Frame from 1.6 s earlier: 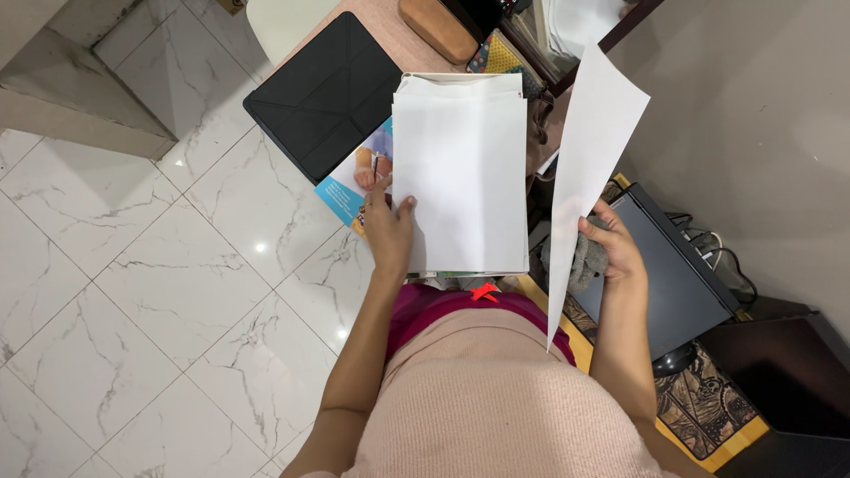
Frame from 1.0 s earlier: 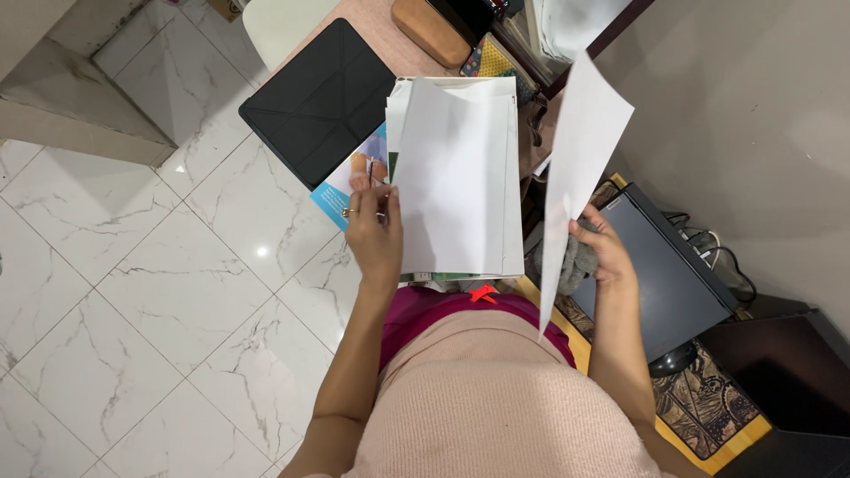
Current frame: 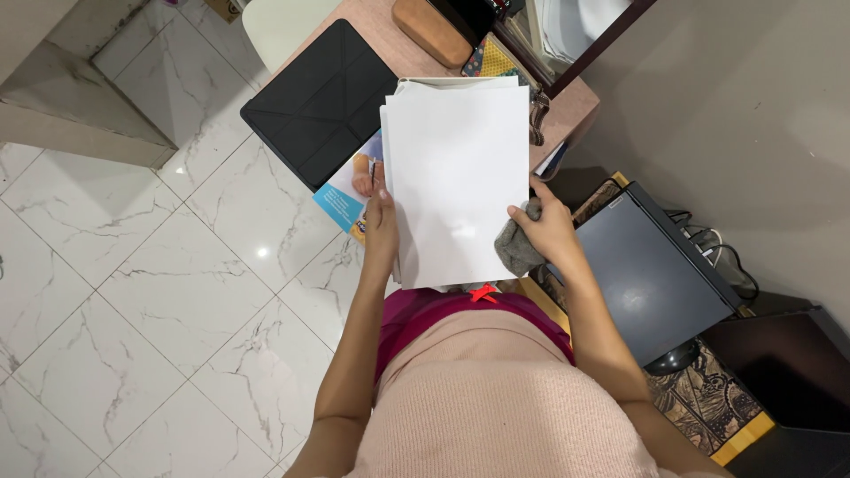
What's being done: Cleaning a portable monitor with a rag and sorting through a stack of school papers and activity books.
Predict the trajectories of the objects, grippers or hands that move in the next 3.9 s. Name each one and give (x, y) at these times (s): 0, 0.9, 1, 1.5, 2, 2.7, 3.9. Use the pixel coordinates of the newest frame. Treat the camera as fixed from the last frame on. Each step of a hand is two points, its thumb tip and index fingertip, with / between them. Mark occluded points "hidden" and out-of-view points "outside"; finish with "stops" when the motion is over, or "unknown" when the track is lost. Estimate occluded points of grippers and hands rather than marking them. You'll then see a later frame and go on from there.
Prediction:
stack of white papers: (456, 183) (457, 181) (452, 179) (447, 172) (486, 133) (475, 167) (457, 160)
gray rag: (518, 244) (513, 246) (509, 245) (511, 247) (527, 233) (506, 227) (519, 245)
left hand: (387, 193)/(389, 186) (420, 199)/(391, 175) (415, 196)/(386, 171) (408, 211)/(384, 172) (413, 218)/(390, 192) (418, 195)/(404, 183) (438, 210)/(405, 197)
right hand: (509, 209)/(526, 179) (502, 210)/(512, 191) (500, 207)/(507, 187) (499, 207)/(505, 184) (521, 201)/(523, 184) (508, 198)/(513, 191) (502, 202)/(519, 172)

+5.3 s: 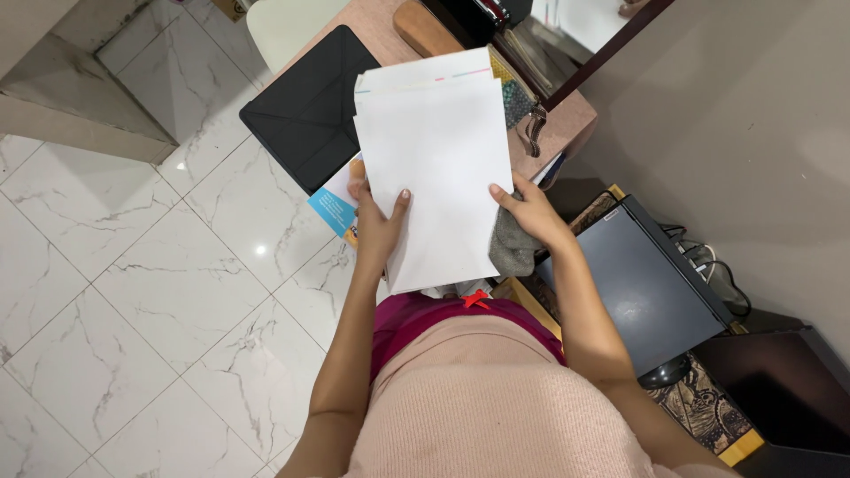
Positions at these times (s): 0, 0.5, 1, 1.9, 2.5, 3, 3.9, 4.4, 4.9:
stack of white papers: (434, 173) (433, 185) (439, 204) (486, 207) (432, 197) (420, 187) (415, 197) (448, 211) (493, 230)
gray rag: (513, 244) (506, 257) (525, 300) (520, 321) (445, 316) (425, 307) (468, 307) (498, 332) (543, 347)
left hand: (406, 192)/(372, 177) (397, 198)/(377, 185) (404, 229)/(386, 213) (370, 216)/(329, 176) (332, 191)/(330, 180) (342, 199)/(328, 192) (360, 244)/(352, 238) (400, 275)/(392, 260) (454, 298)/(444, 275)
right hand: (489, 188)/(495, 172) (480, 204)/(491, 188) (501, 264)/(508, 244) (511, 278)/(519, 264) (438, 268)/(462, 272) (420, 256)/(440, 257) (462, 267)/(478, 247) (492, 301)/(500, 269) (540, 317)/(544, 287)

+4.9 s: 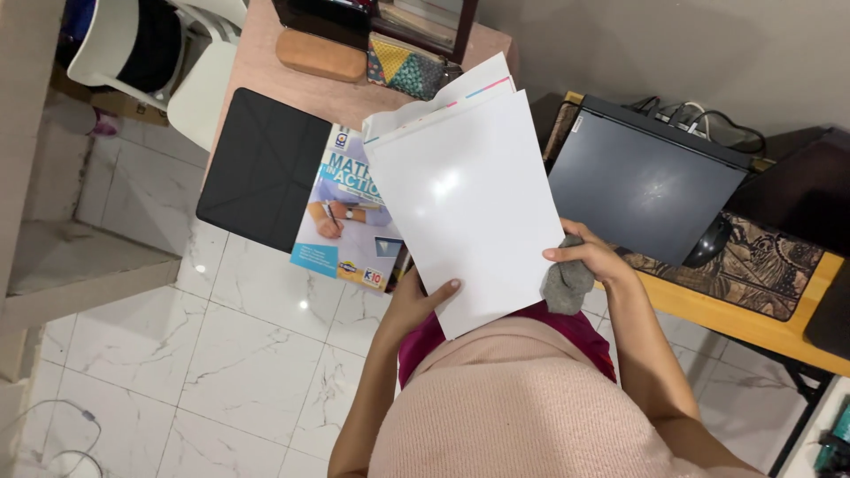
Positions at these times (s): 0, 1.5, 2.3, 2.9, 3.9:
stack of white papers: (465, 199) (521, 172) (594, 227) (845, 343) outside
gray rag: (567, 281) (602, 259) (618, 338) (792, 448) outside
left hand: (456, 282)/(441, 263) (403, 217)/(338, 185) (561, 231)/(541, 210) (838, 345)/(807, 311) outside
right hand: (549, 256)/(543, 224) (585, 235)/(580, 204) (622, 311)/(622, 277) (823, 429)/(811, 389) outside

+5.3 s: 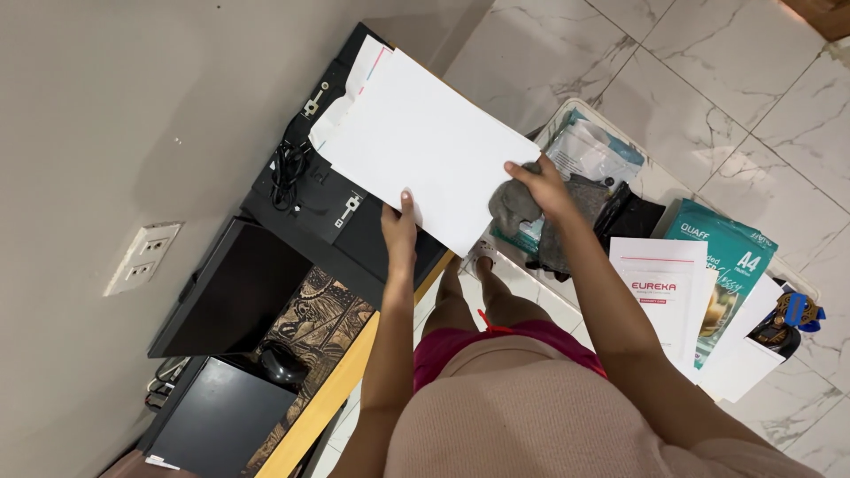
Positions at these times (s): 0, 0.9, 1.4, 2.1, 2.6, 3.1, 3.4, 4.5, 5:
stack of white papers: (425, 149) (423, 150) (423, 147) (421, 149) (416, 142) (422, 150) (400, 130) stops
gray rag: (514, 203) (518, 207) (510, 210) (515, 207) (514, 196) (516, 200) (557, 250) (676, 386) (663, 381)
left hand: (407, 194)/(403, 197) (442, 232)/(449, 245) (466, 232)/(457, 245) (442, 221)/(421, 215) (424, 214)/(411, 210) (424, 216)/(414, 223) (483, 266)/(474, 271) (615, 322)/(598, 302) (630, 331)/(614, 312)
right hand: (508, 166)/(519, 154) (522, 167)/(529, 141) (514, 169)/(522, 139) (509, 165)/(524, 139) (508, 158)/(525, 143) (513, 161)/(531, 137) (562, 224)/(572, 205) (687, 362)/(712, 349) (674, 354)/(688, 347)

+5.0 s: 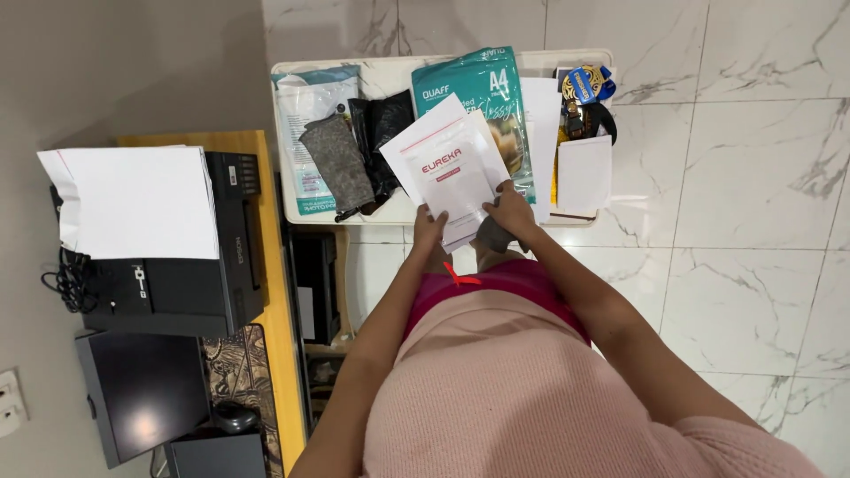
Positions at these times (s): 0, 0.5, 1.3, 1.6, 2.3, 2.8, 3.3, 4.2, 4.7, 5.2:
gray rag: (495, 234) (499, 235) (325, 223) (226, 212) (196, 200) (409, 220) (489, 222) (506, 213) (503, 209) (427, 193)
Eureka warranty card in plastic sleeve: (448, 173) (438, 184) (255, 204) (161, 206) (146, 204) stops
glossy white paper sheet: hidden (482, 161) (482, 161) (482, 161) (482, 161) (464, 161) (448, 167) (473, 183) (465, 175) (412, 144)
left hand: (446, 211)/(433, 203) (418, 196)/(413, 184) (205, 236)/(202, 228) (117, 243)/(116, 241) (106, 238)/(43, 249) (325, 226)/(319, 204) (438, 213)/(424, 208) (422, 184)/(423, 175) (423, 187)/(428, 176) (344, 200)/(342, 205)
right hand: (484, 205)/(500, 189) (483, 210)/(491, 205) (299, 197)/(307, 189) (195, 186)/(204, 173) (172, 178)/(179, 158) (402, 187)/(413, 161) (478, 197)/(505, 160) (507, 183)/(504, 169) (505, 186)/(502, 177) (423, 168)/(427, 157)

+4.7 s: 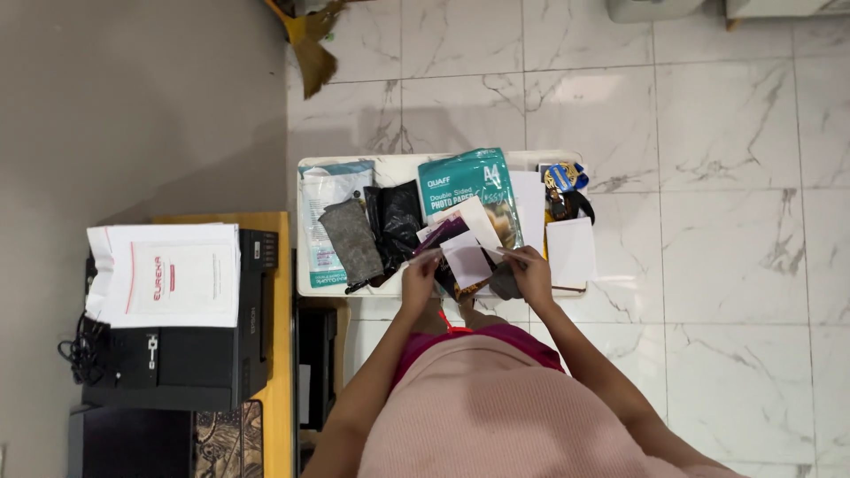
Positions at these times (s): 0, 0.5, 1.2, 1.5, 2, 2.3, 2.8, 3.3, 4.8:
stack of white papers: (117, 274) (117, 274) (117, 274) (117, 274) (167, 277) (171, 276) (162, 277) (149, 320) (180, 341)
gray rag: (506, 280) (439, 265) (209, 267) (203, 257) (205, 261) (209, 258) (192, 257) (198, 309) (204, 348)
glossy white paper sheet: (467, 252) (407, 228) (173, 276) (180, 274) (181, 278) hidden hidden hidden hidden
left hand: (435, 261)/(440, 251) (365, 272)/(362, 276) (184, 323)/(187, 324) (178, 317)/(187, 321) (160, 317)/(168, 329) (166, 315)/(170, 327) (167, 315)/(173, 329) (146, 365)/(146, 371) (161, 402)/(149, 402)
right hand: (507, 260)/(503, 252) (436, 243)/(440, 235) (182, 249)/(177, 232) (176, 244)/(170, 226) (177, 247)/(172, 226) (177, 242)/(180, 225) (162, 241)/(166, 232) (160, 301)/(167, 289) (182, 345)/(185, 329)

